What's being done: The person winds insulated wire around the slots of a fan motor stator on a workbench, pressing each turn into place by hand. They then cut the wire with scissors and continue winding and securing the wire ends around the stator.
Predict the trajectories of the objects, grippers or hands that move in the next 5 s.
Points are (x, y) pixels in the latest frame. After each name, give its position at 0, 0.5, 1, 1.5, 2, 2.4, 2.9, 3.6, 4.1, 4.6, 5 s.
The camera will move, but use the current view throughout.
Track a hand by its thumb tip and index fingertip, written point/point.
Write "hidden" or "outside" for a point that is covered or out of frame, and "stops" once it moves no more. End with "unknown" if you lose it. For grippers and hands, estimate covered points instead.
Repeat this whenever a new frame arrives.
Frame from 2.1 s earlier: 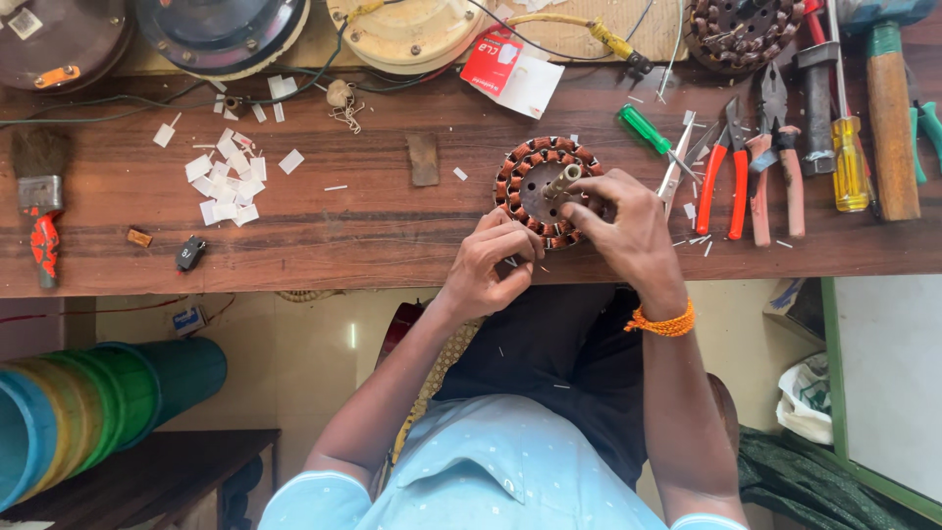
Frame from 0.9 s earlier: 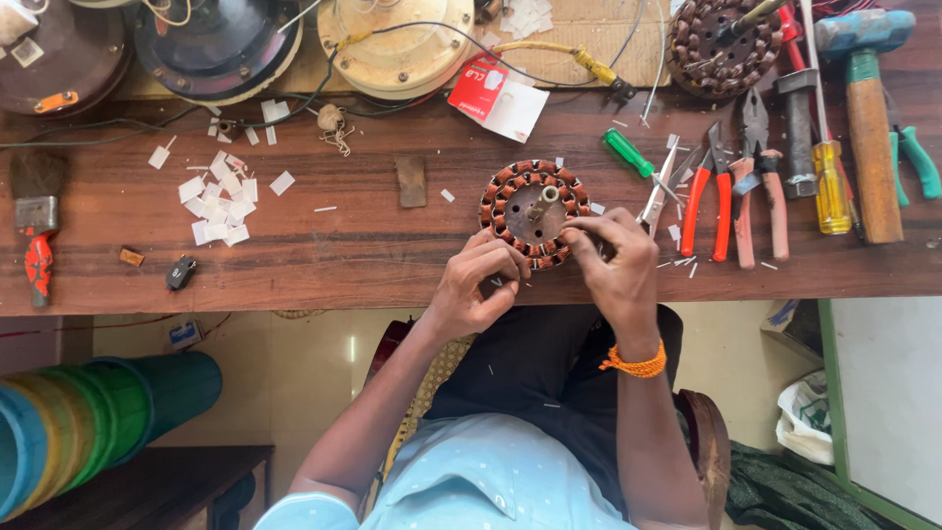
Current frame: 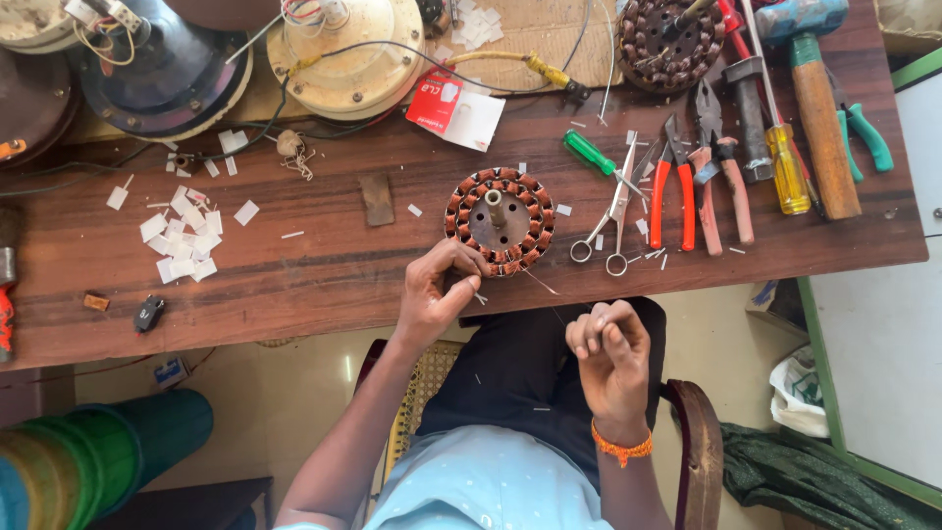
thin copper wire: (545, 287) (555, 333) (545, 371) (528, 355) (508, 331) (503, 338) (538, 324) (553, 312) (541, 282) stops
left hand: (473, 280)/(469, 279) (461, 289)/(459, 274) (539, 377)/(551, 360) (519, 354)/(522, 346) (475, 314)/(486, 306) (461, 300)/(466, 292) (504, 308)/(515, 289) (518, 284)/(521, 248) (525, 285)/(531, 255) (527, 289)/(537, 257) (530, 287)/(528, 255)
right hand: (614, 330)/(602, 332) (611, 353)/(598, 353) (545, 373)/(543, 370) (534, 365)/(536, 358) (524, 348)/(530, 344) (527, 358)/(533, 362) (579, 343)/(575, 349) (581, 314)/(590, 316) (548, 286)/(561, 287) stops

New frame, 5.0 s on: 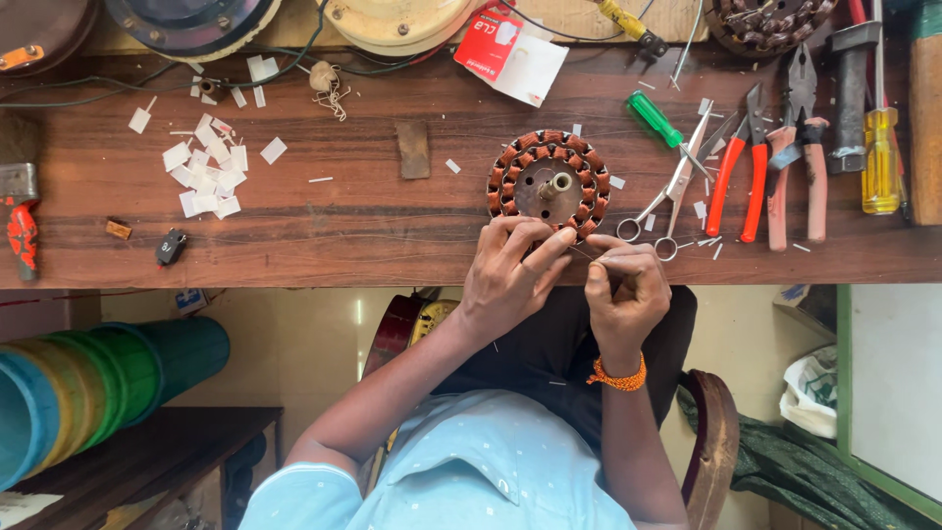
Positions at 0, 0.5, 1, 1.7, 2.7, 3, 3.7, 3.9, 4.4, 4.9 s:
thin copper wire: (583, 253) (581, 252) (581, 251) (582, 252) (578, 252) (576, 250) (581, 254) (597, 277) hidden hidden
left hand: (564, 261)/(570, 228) (567, 261)/(568, 227) (566, 260)/(565, 228) (567, 262)/(563, 226) (563, 253)/(569, 236) (562, 249)/(566, 236) (562, 250)/(562, 240) (564, 251)/(567, 245) (562, 250)/(565, 244) (569, 243)/(577, 235)
right hand: (592, 260)/(606, 264) (590, 260)/(605, 262) (589, 260)/(604, 264) (591, 259)/(607, 260) (585, 255)/(598, 256) (582, 256)/(593, 252) (592, 263)/(602, 253) (608, 285)/(620, 273) (556, 335)/(552, 278) (615, 240)/(622, 198)

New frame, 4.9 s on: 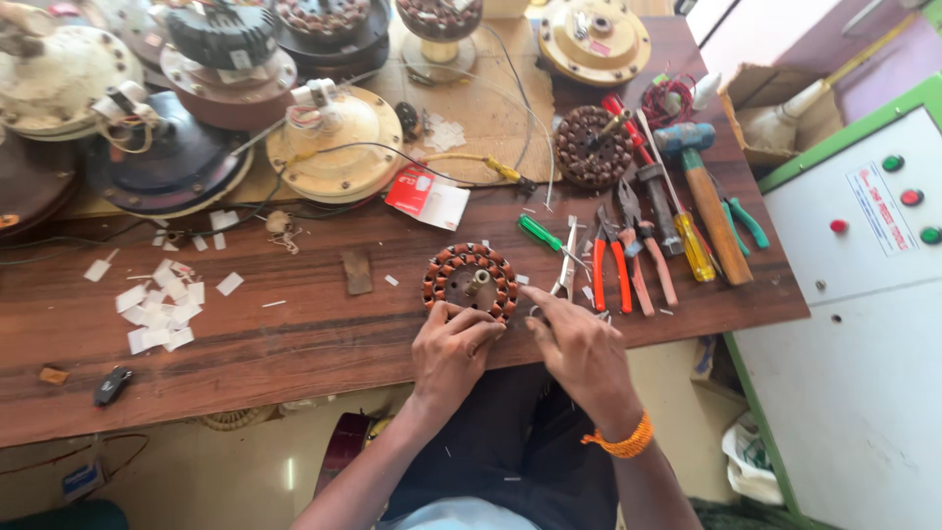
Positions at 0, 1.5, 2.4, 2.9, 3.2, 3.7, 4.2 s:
right hand: (531, 325)/(529, 291) (532, 360)/(535, 347) (533, 358)/(540, 331) (528, 367)/(534, 341) (525, 353)/(522, 315) (549, 351)/(536, 337) (512, 340)/(517, 318)

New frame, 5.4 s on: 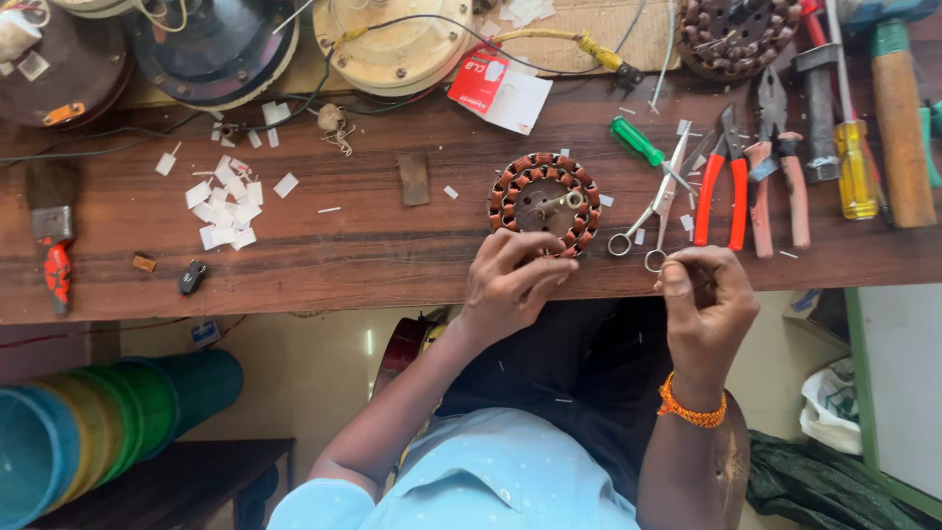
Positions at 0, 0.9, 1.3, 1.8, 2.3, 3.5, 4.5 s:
long white insulation sleeve: (670, 44) (670, 44) (670, 44) (670, 44) outside (675, 461) (700, 410)
thin copper wire: (618, 274) (597, 275) (595, 264) (621, 270) hidden hidden hidden
left hand: (558, 276)/(567, 264) (542, 243)/(540, 230) (546, 264)/(543, 252) (483, 253)/(476, 248) (396, 233)/(392, 229) (660, 458)/(697, 405) (616, 412)/(606, 407)
right hand: (670, 261)/(677, 260) (673, 285)/(677, 285) (672, 290)/(675, 287) (696, 284)/(698, 281) (668, 94)/(658, 78) (941, 475)/outside (704, 348)/(694, 341)

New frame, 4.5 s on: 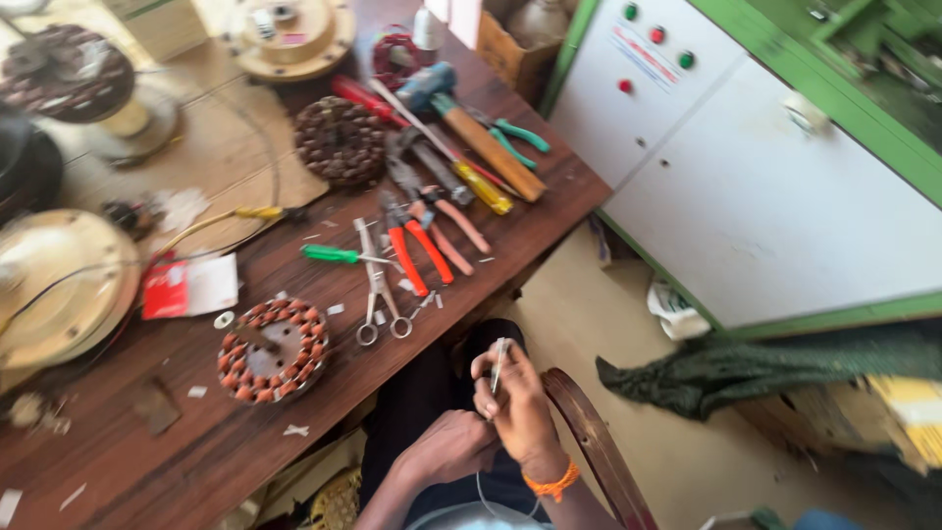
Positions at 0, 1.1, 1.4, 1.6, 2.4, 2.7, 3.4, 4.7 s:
steel scissors: (377, 286) (377, 286) (377, 286) (377, 286) (377, 286) (377, 286) (377, 286) (454, 392)
long white insulation sleeve: (489, 420) (498, 462) (490, 465) (469, 464) (483, 482) (517, 422) outside (431, 284)
left hand: (498, 452)/(490, 453) (414, 400)/(419, 390) (438, 405)/(439, 392) (422, 390)/(425, 380) (432, 382)/(403, 349) (445, 420)/(444, 404) outside (416, 362)/(422, 353)
right hand: (505, 355)/(496, 355) (440, 407)/(439, 407) (448, 399)/(445, 401) (449, 398)/(443, 395) (461, 392)/(463, 382) (464, 414)/(467, 399) (429, 337)/(414, 318) (482, 442)/(458, 405)

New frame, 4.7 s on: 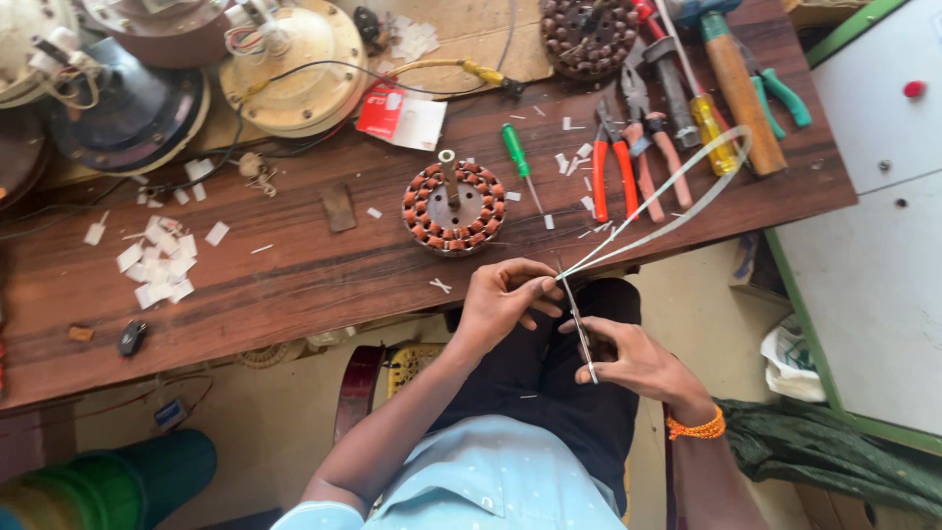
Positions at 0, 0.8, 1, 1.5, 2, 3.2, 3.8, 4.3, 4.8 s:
steel scissors: (578, 324) (599, 373) (576, 343) (720, 301) (681, 250) (671, 260) (684, 257) (682, 285) (691, 285)
long white insulation sleeve: (662, 206) (656, 256) (638, 254) (606, 289) (604, 299) (593, 293) (592, 300) (594, 332) (603, 343)
left hand: (547, 280)/(554, 275) (573, 347)/(600, 334) (571, 342)/(590, 336) (550, 328)/(565, 332) (577, 285)/(590, 282) (587, 282)/(591, 250) (597, 254)/(601, 236) (609, 279)/(621, 258) (612, 297)/(626, 265)
right hand: (575, 380)/(563, 337) (620, 449)/(592, 427) (564, 377)/(558, 364) (620, 294)/(615, 266) (589, 273)/(595, 250) (594, 277)/(611, 249) (600, 269)/(633, 227) (605, 290)/(629, 265) (613, 299)/(633, 270)

